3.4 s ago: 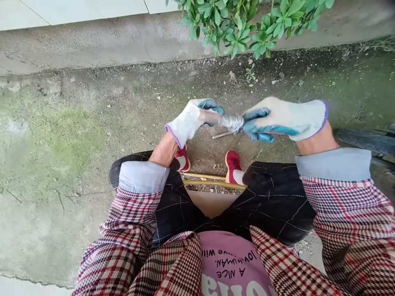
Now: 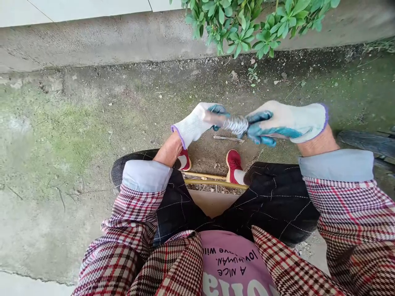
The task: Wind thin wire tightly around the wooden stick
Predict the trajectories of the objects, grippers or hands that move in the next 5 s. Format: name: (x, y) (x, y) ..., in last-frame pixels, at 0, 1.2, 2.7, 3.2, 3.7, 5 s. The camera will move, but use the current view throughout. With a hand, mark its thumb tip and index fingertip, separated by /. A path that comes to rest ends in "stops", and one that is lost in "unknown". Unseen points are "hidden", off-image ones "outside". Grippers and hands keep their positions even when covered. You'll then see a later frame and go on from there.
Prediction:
wooden stick with silver wire coil: (241, 127) (236, 136) (237, 132) (252, 101) hidden (243, 98)
small thin wooden stick: (228, 138) hidden hidden (221, 149) (227, 138) (217, 143)
right hand: (245, 136)/(249, 137) (238, 145)/(248, 143) (241, 136)/(254, 135) (250, 114)/(255, 118) unknown

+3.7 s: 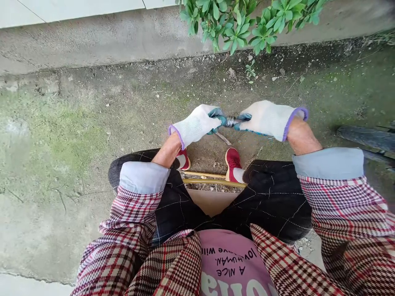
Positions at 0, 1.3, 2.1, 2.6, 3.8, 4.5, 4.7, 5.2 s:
wooden stick with silver wire coil: hidden (236, 96) (232, 103) (231, 134) (233, 131) (234, 121) (230, 137) (239, 95)
small thin wooden stick: (223, 137) (214, 143) (212, 144) (217, 146) (212, 145) (205, 146) (211, 148) (204, 147)
left hand: (221, 123)/(221, 125) (232, 118)/(227, 120) (229, 121)/(228, 123) (215, 121)/(214, 123) (217, 123)/(219, 123) (225, 124)/(214, 124) (218, 126)/(211, 127) (228, 119)/(227, 119)

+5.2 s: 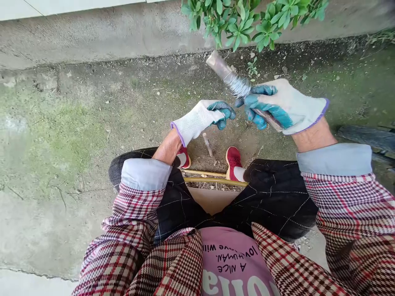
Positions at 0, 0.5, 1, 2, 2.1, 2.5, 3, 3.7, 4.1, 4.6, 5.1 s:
wooden stick with silver wire coil: (244, 91) (234, 130) (249, 91) (249, 102) (238, 129) (237, 120) (240, 124) (238, 101) (244, 110) (238, 105) (241, 129)
small thin wooden stick: (207, 145) (206, 145) (214, 147) (209, 143) hidden hidden hidden (210, 134) (213, 131) hidden hidden
left hand: (232, 117)/(231, 116) (220, 121)/(224, 124) (224, 115)/(229, 119) (224, 116)/(225, 118) (223, 117)/(223, 119) (224, 119)/(225, 122) (222, 119)/(223, 119) (226, 115)/(231, 116) (224, 114)/(225, 115) (227, 123)/(229, 124) (224, 119)/(224, 121)
right hand: (236, 100)/(251, 106) (238, 134)/(250, 135) (244, 106)/(249, 107) (241, 119)/(250, 119) (241, 139)/(249, 136) (240, 125)/(252, 125) (241, 137)/(249, 132) (230, 110)/(252, 115) (242, 123)/(248, 126) (233, 118)/(252, 119) (241, 142)/(249, 138)

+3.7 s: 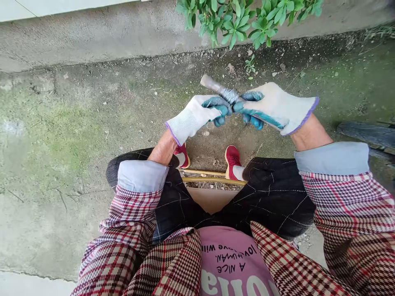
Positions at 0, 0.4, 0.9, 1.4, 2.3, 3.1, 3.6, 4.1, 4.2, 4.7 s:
wooden stick with silver wire coil: (234, 99) (239, 108) (234, 104) (237, 128) (246, 86) (236, 96) (229, 135) (245, 86) (250, 92) (236, 108)
left hand: (223, 114)/(227, 115) (220, 112)/(221, 114) (223, 121)/(225, 122) (220, 118)/(220, 120) (221, 114)/(225, 117) (223, 113)/(228, 115) (218, 121)/(219, 123) (224, 113)/(225, 118) (223, 114)/(222, 118) (220, 114)/(224, 116)
right hand: (225, 109)/(248, 113) (237, 121)/(244, 125) (230, 116)/(249, 117) (237, 141)/(246, 136) (238, 105)/(243, 112) (235, 106)/(246, 109) (233, 139)/(244, 137) (242, 100)/(248, 103) (244, 112)/(247, 115) (233, 118)/(248, 118)

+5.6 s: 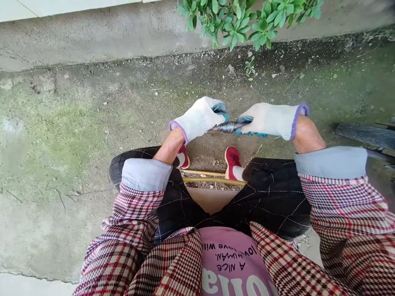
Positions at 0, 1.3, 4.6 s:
wooden stick with silver wire coil: (232, 127) (246, 48) (251, 65)
left hand: (220, 118)/(220, 122) (242, 59)/(232, 57) (222, 86)/(226, 92)
right hand: (235, 131)/(246, 133) (246, 57)/(239, 86) (248, 74)/(246, 83)

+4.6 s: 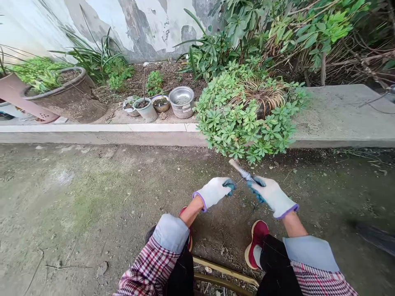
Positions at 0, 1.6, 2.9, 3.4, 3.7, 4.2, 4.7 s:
wooden stick with silver wire coil: (248, 178) (247, 181) (238, 207) (237, 192) (235, 191) (232, 188) (234, 187)
left hand: (230, 189)/(233, 192) (232, 190)/(233, 191) (227, 192)/(229, 192) (228, 189)/(229, 193) (225, 186)/(225, 188) (221, 182)/(222, 183) (220, 181)/(221, 182)
right hand: (247, 184)/(247, 186) (245, 187)/(246, 190) (242, 215)/(247, 214) (242, 198)/(243, 201) unknown

